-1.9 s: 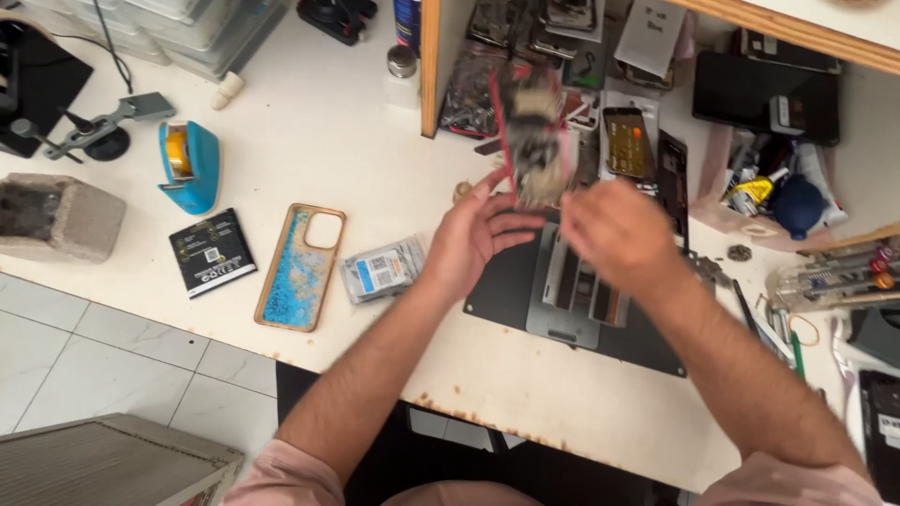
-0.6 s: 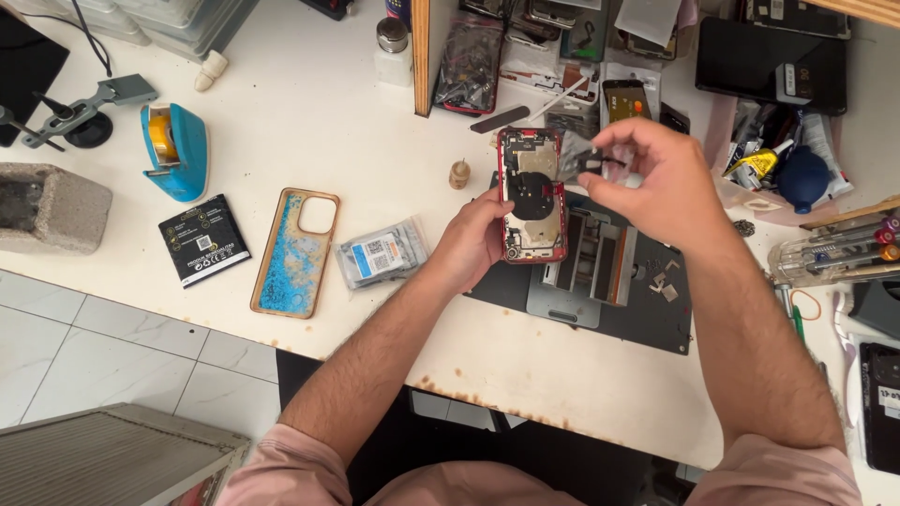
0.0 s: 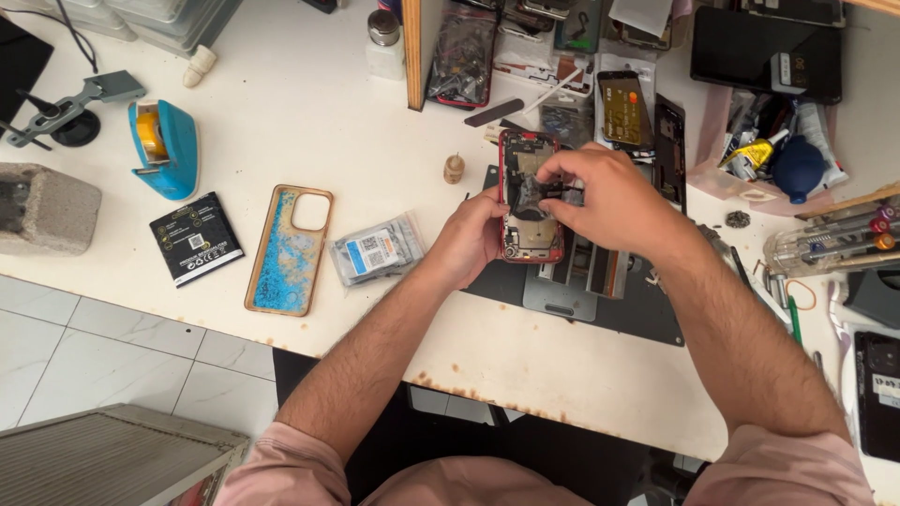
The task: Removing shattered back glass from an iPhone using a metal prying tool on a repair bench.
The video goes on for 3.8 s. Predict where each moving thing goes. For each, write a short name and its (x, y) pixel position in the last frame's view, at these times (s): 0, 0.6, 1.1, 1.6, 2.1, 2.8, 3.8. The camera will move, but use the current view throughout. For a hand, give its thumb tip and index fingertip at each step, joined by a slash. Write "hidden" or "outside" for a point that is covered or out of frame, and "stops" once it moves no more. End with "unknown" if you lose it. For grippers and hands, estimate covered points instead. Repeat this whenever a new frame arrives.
red iPhone housing: (532, 197) (535, 202) (541, 204) (528, 211) (498, 187) (469, 165) (505, 190)
small clear bag of parts: (541, 193) (548, 190) (668, 173) (636, 173) (596, 179) (519, 216) hidden
left hand: (508, 208)/(533, 182) (510, 212)/(535, 190) (511, 212)/(544, 196) (500, 206)/(520, 193) (473, 191)/(490, 172) (443, 177)/(463, 149) (480, 195)/(502, 178)
right hand: (554, 205)/(542, 182) (539, 221)/(552, 196) (659, 185)/(660, 166) (627, 188)/(637, 161) (586, 185)/(596, 161) (494, 204)/(503, 185) (573, 204)/(579, 196)

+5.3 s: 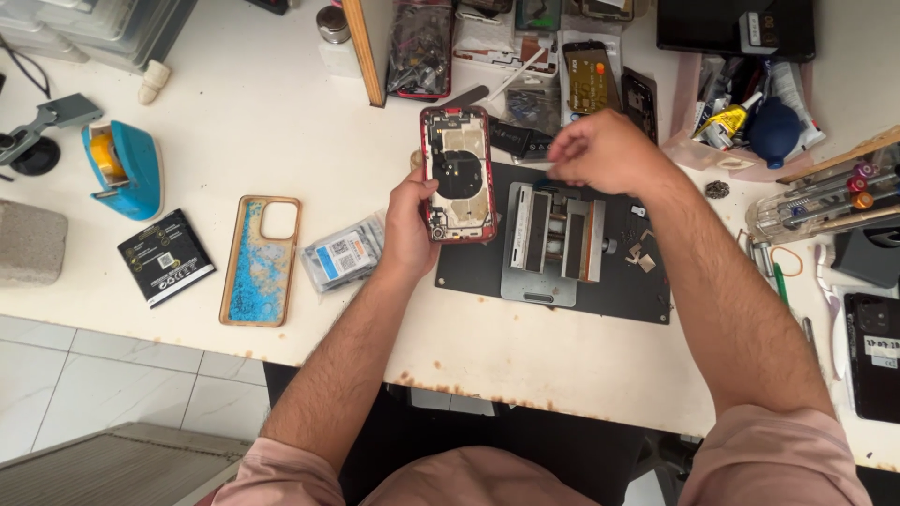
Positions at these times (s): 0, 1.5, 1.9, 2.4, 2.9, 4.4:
red iPhone housing: (458, 174) (526, 198) (549, 199) (605, 183) (566, 207) (547, 179)
left hand: (435, 181)/(452, 161) (500, 204)/(511, 178) (528, 225)/(527, 176) (509, 214)/(538, 201) (509, 214)/(536, 206) (472, 163)/(490, 117)
right hand: (557, 175)/(551, 160) (591, 234)/(569, 239) (514, 254)/(574, 197) (653, 237)/(618, 201) (563, 260)/(604, 181) (548, 234)/(593, 161)

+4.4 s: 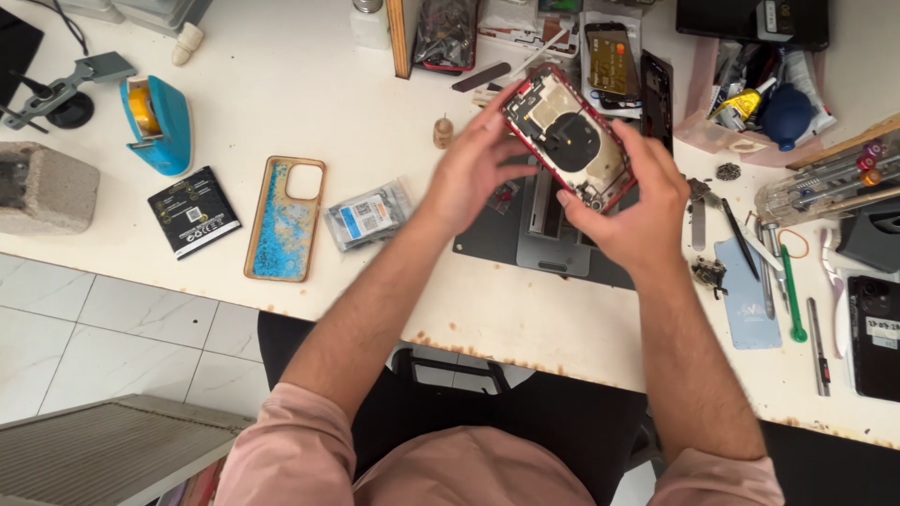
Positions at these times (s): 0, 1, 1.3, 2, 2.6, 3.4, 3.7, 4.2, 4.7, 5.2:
red iPhone housing: (570, 139) (629, 170) (634, 160) (589, 184) (578, 196) (577, 204) stops
left hand: (501, 118)/(516, 81) (564, 173)/(629, 113) (594, 208)/(592, 120) (616, 229)/(554, 178) (610, 244)/(551, 198) (565, 268)/(553, 189) (560, 262)/(552, 185) (535, 217)/(528, 189) (540, 215)/(535, 197) (538, 215)/(536, 199)
right hand: (567, 194)/(616, 121) (675, 155)/(619, 189) (747, 115)/(645, 188) (616, 202)/(623, 188) (607, 203)/(610, 186) (612, 161)/(603, 150) (617, 165)/(607, 152) (624, 230)/(625, 207) (618, 227)/(622, 203) (617, 227)/(617, 205)

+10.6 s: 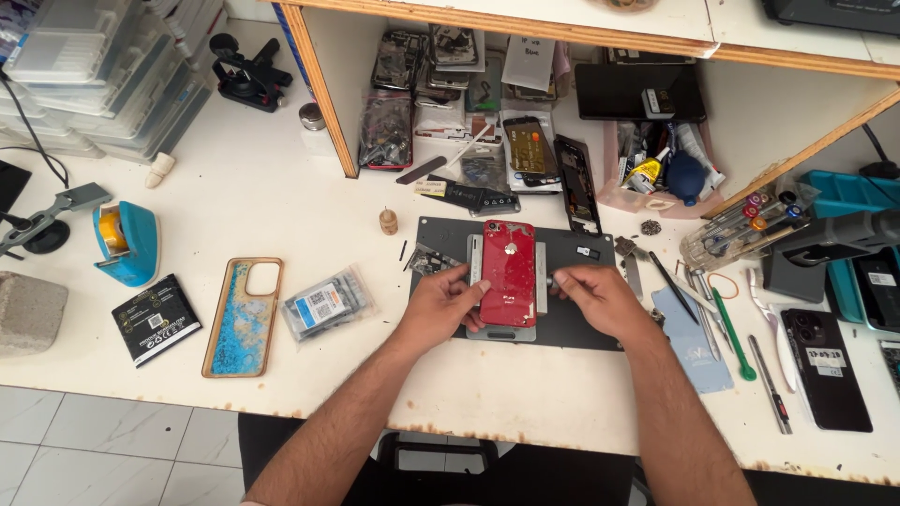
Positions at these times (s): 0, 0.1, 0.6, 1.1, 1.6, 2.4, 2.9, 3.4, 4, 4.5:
right hand: (558, 277)/(550, 280) (553, 300)/(551, 266) (553, 300)/(553, 269) (552, 288)/(546, 279) (553, 282)/(545, 284) (553, 264)/(546, 298) (550, 264)/(549, 301) (554, 263)/(548, 278) (551, 294)/(552, 274) (556, 278)/(550, 285)

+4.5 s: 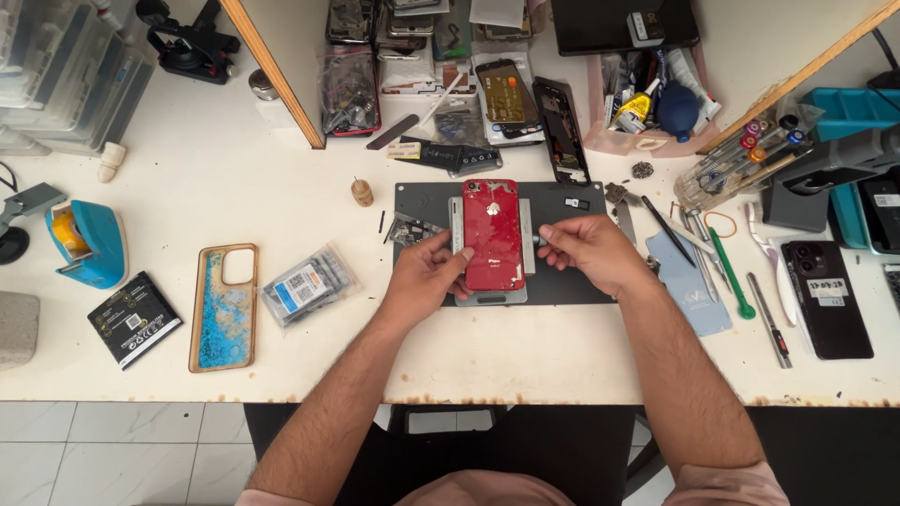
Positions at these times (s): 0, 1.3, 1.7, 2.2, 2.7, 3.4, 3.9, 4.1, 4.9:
metal prying tool: (706, 247) (706, 247) (706, 247) (706, 247) (706, 247) (706, 247) (726, 253) (703, 246) (563, 205)
left hand: (471, 254)/(464, 232) (475, 255)/(468, 232) (475, 254)/(467, 232) (474, 252)/(468, 231) (455, 240)/(448, 218) stops
right hand: (543, 232)/(538, 240) (544, 241)/(541, 229) (543, 248)/(543, 227) (542, 247)/(541, 228) (708, 224)/(716, 210) (710, 276)/(719, 289) (725, 289)/(736, 281) (757, 296)/(769, 290) (592, 209)/(585, 203)

